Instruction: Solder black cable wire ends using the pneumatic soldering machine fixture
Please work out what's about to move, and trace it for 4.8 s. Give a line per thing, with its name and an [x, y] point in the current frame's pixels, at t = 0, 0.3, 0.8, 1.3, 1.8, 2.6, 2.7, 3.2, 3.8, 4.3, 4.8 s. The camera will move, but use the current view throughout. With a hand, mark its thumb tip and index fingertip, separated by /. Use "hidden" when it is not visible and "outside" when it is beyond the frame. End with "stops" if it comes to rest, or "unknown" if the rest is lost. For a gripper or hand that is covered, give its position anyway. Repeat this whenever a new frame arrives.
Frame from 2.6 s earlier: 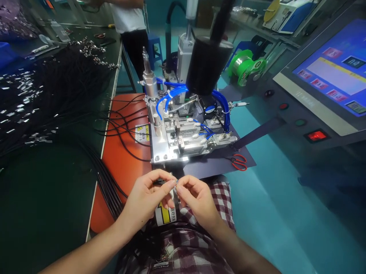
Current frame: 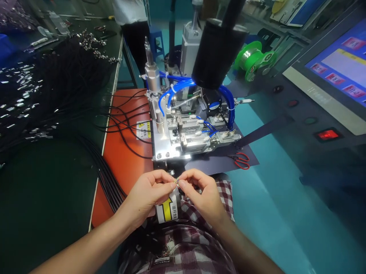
black cable with colored wire ends: [176, 183] [176, 184] [177, 185] [177, 185] [177, 185] [178, 193] [178, 194] [177, 186] [175, 185] stops
left hand: [180, 182]/[174, 187] [177, 181]/[175, 189] [178, 186]/[175, 192] [178, 184]/[176, 190] [179, 183]/[176, 189] [181, 194]/[176, 197] [182, 196]/[177, 198] [179, 187]/[173, 191] [178, 183]/[171, 189] stops
right hand: [180, 180]/[180, 183] [179, 180]/[181, 185] [180, 183]/[182, 188] [179, 183]/[180, 184] [180, 183]/[181, 185] [178, 189]/[180, 192] [179, 191]/[180, 193] [183, 177]/[181, 181] [178, 183]/[180, 186] stops

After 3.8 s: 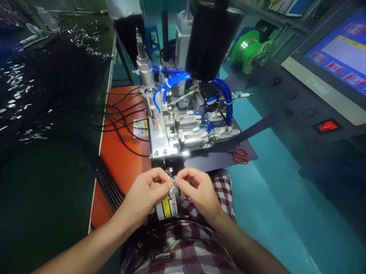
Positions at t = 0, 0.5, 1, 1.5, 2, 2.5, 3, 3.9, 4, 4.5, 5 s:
black cable with colored wire ends: [173, 183] [173, 182] [173, 181] [173, 180] [174, 180] [174, 181] [173, 182] [172, 177] [170, 172] stops
left hand: [176, 181]/[169, 187] [175, 181]/[170, 187] [175, 180]/[170, 186] [174, 179]/[170, 185] [176, 179]/[171, 185] [175, 179]/[171, 185] [174, 181]/[171, 187] [169, 178]/[173, 178] [164, 174]/[170, 173] [160, 177]/[171, 172] [161, 176]/[171, 172]
right hand: [175, 180]/[178, 183] [176, 181]/[178, 183] [175, 180]/[177, 182] [177, 179]/[179, 184] [176, 179]/[178, 183] [177, 179]/[179, 184] [176, 181]/[176, 182] [176, 174]/[179, 179] [175, 169]/[178, 174] [173, 167]/[175, 172] [173, 167]/[176, 172]

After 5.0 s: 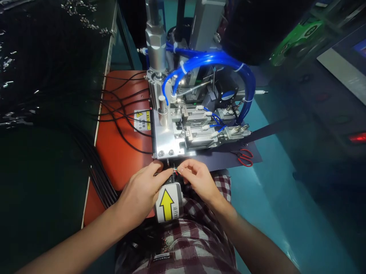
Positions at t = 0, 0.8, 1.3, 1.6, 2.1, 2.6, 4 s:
left hand: [164, 177]/[174, 173] [161, 180]/[173, 171] [160, 179]/[173, 172] [161, 178]/[171, 174] [162, 178]/[172, 173] [163, 177]/[173, 173] [155, 180]/[166, 173]

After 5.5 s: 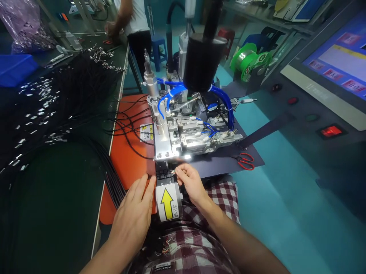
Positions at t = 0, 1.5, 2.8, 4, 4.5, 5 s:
black cable with colored wire ends: hidden [132, 221] [179, 186] [175, 183] [176, 184] [172, 182]
left hand: [147, 199]/[153, 179] [127, 207]/[132, 216] [182, 186]/[182, 191] [177, 182]/[177, 185] [177, 186]/[177, 186] [172, 180]/[172, 183]
right hand: [175, 168]/[178, 173] [196, 180]/[198, 190] [188, 178]/[187, 185] [178, 182]/[181, 190] [181, 187]/[184, 197] [172, 184]/[174, 190]

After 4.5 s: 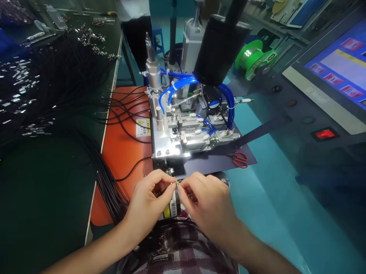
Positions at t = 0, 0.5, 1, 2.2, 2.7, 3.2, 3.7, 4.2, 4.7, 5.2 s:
black cable with colored wire ends: [176, 183] [172, 180] [175, 182] [174, 184] [174, 182] [174, 182] [174, 181] [174, 182] [177, 183] [170, 175]
left hand: [178, 185]/[178, 184] [173, 179]/[172, 182] [176, 180]/[175, 187] [177, 182]/[173, 188] [176, 181]/[173, 188] [175, 180]/[173, 187] [174, 180]/[173, 187] [175, 181]/[173, 189] [178, 185]/[177, 187] [170, 179]/[169, 175]
right hand: [182, 186]/[185, 196] [172, 183]/[174, 189] [178, 181]/[179, 184] [176, 183]/[179, 186] [177, 180]/[179, 183] [175, 181]/[178, 185] [176, 180]/[177, 185] [177, 180]/[178, 184] [179, 182]/[181, 190] [175, 170]/[178, 176]

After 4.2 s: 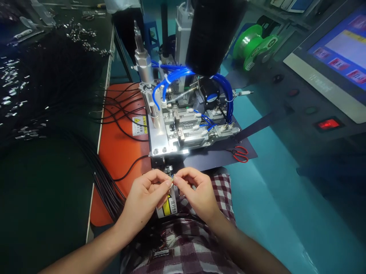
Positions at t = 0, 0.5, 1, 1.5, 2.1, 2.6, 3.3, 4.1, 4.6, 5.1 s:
black cable with colored wire ends: [172, 180] [175, 181] [168, 173] [167, 169] [169, 168] stops
left hand: [173, 179]/[171, 187] [176, 184]/[175, 186] [168, 177]/[166, 173] [160, 174]/[166, 171] [157, 174]/[168, 167] stops
right hand: [175, 178]/[175, 182] [176, 181]/[180, 189] [173, 168]/[176, 175] [174, 165]/[177, 170] [173, 166]/[176, 170] [173, 166]/[176, 170] [175, 165]/[176, 171] [174, 164]/[176, 170] [175, 166]/[176, 171] [174, 164]/[175, 167]

